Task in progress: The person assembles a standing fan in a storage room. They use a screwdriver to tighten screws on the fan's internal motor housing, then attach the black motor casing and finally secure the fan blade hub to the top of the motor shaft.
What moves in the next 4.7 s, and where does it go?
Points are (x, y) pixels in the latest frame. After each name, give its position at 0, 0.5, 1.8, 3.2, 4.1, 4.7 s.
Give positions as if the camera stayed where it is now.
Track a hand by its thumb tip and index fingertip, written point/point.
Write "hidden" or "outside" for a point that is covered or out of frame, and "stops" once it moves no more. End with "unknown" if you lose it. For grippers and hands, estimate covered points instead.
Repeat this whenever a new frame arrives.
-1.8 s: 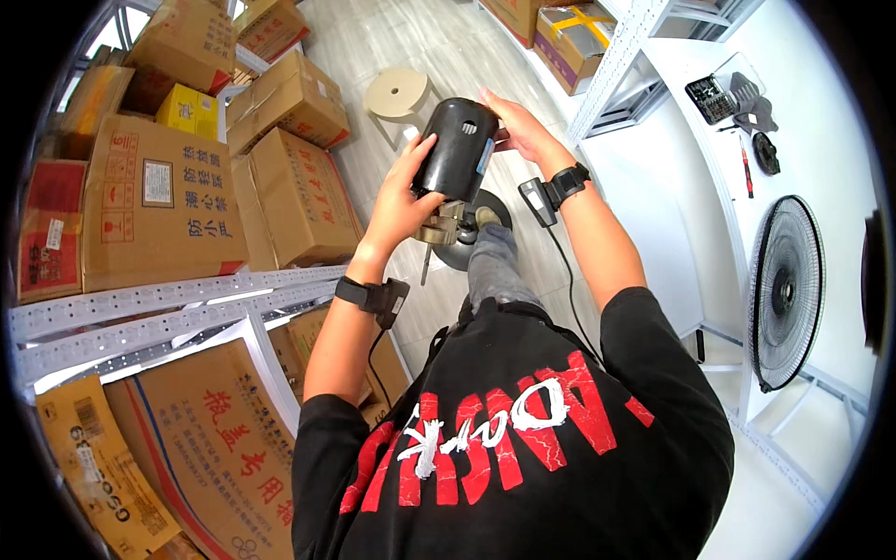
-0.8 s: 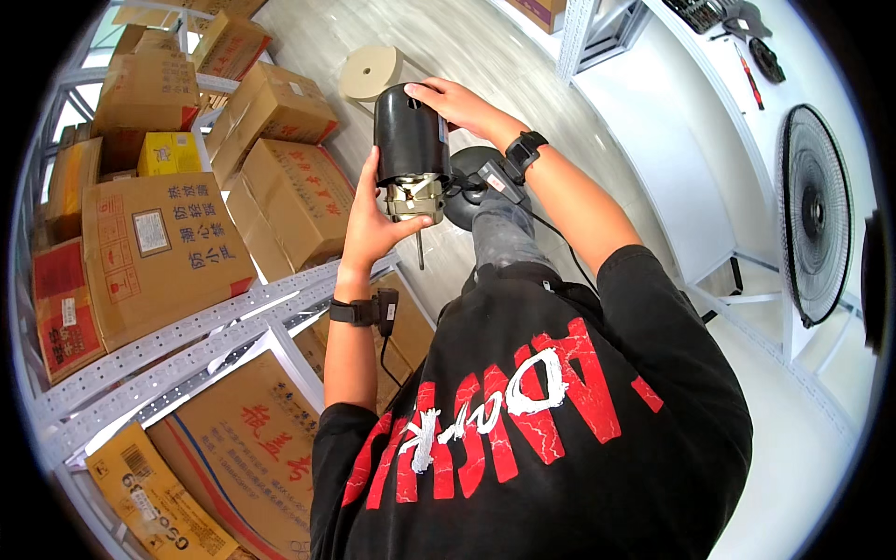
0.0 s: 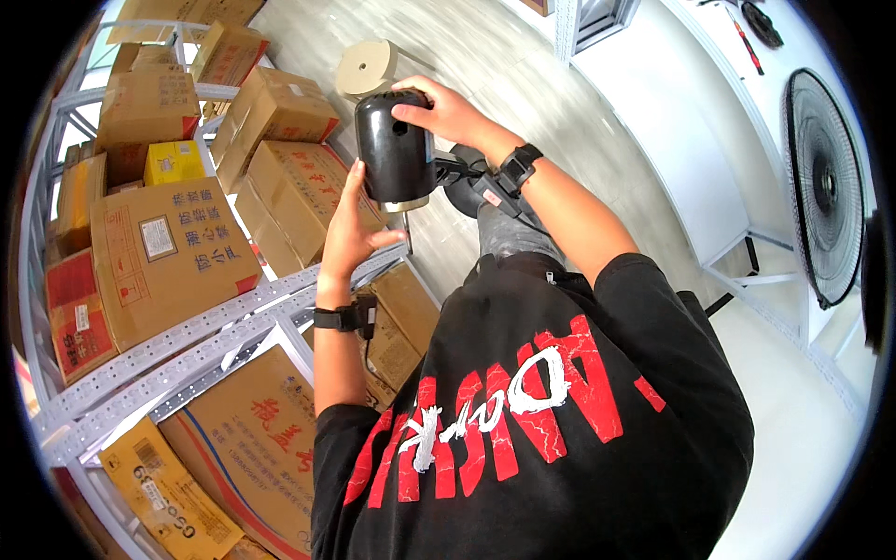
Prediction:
black cylindrical motor casing: (395, 147) (387, 154) (393, 168) (410, 156) (393, 152) (378, 142)
standing fan body with motor and round base: (424, 189) (419, 195) (428, 210) (445, 199) (439, 191) (434, 179)
left hand: (402, 231)/(358, 164) (406, 210)/(354, 143) (396, 224)/(361, 167) (402, 175)/(377, 157) (379, 155)/(347, 140) (360, 133)/(342, 122)
right hand: (390, 115)/(390, 91) (382, 124)/(382, 98) (390, 123)/(390, 121) (450, 190)/(444, 117) (448, 174)/(423, 109) (422, 162)/(387, 106)

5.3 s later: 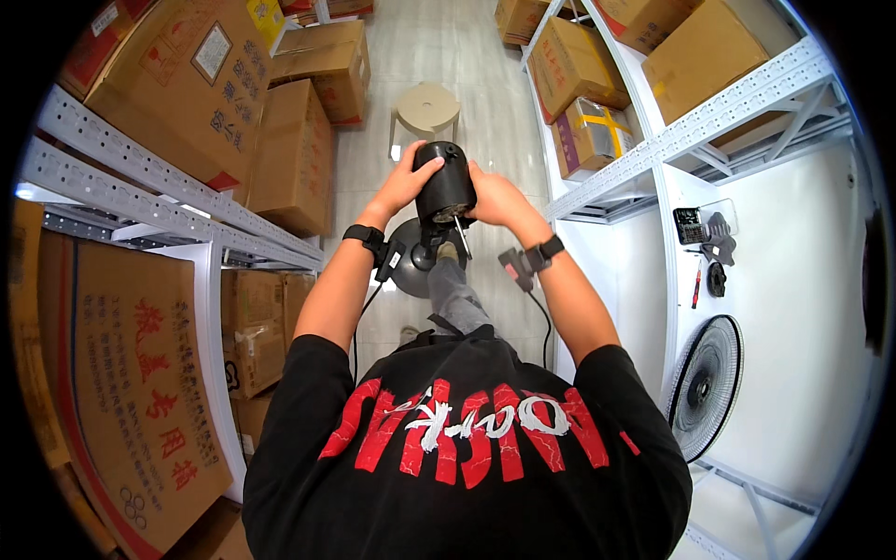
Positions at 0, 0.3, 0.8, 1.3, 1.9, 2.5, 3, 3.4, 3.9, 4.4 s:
black cylindrical motor casing: (444, 179) (451, 195) (454, 197) (449, 184) stops
round black plastic motor front cover: (717, 279) (717, 279) (717, 279) (717, 279) (717, 279) (717, 279) (717, 279) (711, 256) (739, 252) (717, 330)
left hand: (442, 160)/(425, 143) (458, 179)/(439, 145) (448, 178)/(420, 144) (359, 209)/(355, 206) (483, 262)/(481, 266) (610, 243)/(605, 253) (641, 259)/(650, 242) (679, 269)/(699, 243) (713, 257)/(720, 236) (669, 298)/(661, 295)
right hand: (467, 214)/(470, 163) (470, 239)/(489, 179) (466, 248)/(487, 182) (566, 271)/(571, 250) (614, 332)/(617, 317) (647, 373)/(654, 354) (666, 398)/(674, 385) (669, 413)/(680, 403) (674, 414)/(687, 405) (682, 346)/(702, 307)

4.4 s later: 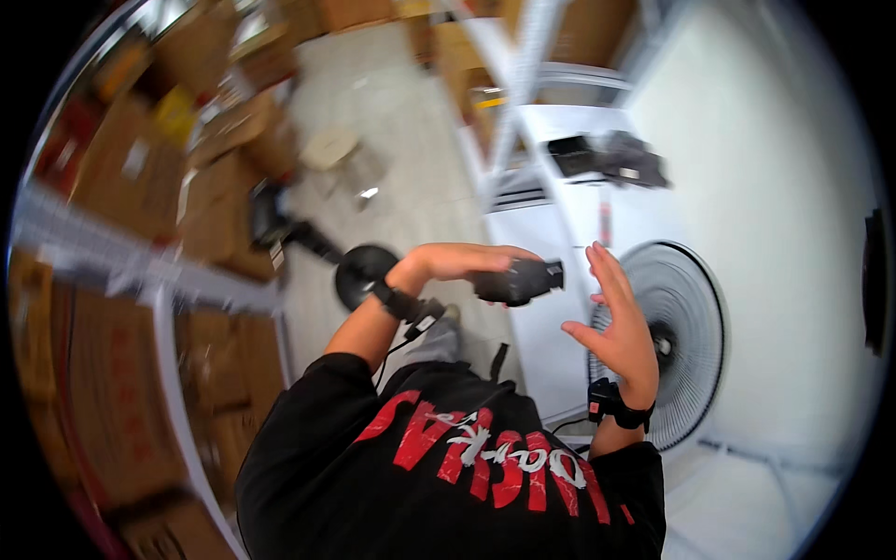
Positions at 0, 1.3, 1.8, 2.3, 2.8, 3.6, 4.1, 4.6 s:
standing fan body with motor and round base: (319, 244) (319, 244) (319, 244) (319, 244) (319, 244) (319, 244) (319, 244) (331, 281)
round black plastic motor front cover: (518, 281) (214, 311) (229, 290) (238, 274) (227, 270) (226, 270) (218, 267) (230, 264)
left hand: (510, 258)/(537, 260) (283, 280)/(277, 266) (284, 297)/(275, 281) (289, 290)/(281, 283) (276, 273)/(265, 255) (274, 278)/(267, 265) (268, 273)/(261, 261) (272, 270)/(265, 253)
right hand: (568, 325)/(586, 258) (323, 292)/(330, 287) (327, 289)/(330, 287) (338, 276)/(342, 275) (326, 253)/(325, 237) (324, 260)/(321, 241) (316, 256)/(316, 232) (320, 252)/(317, 225)

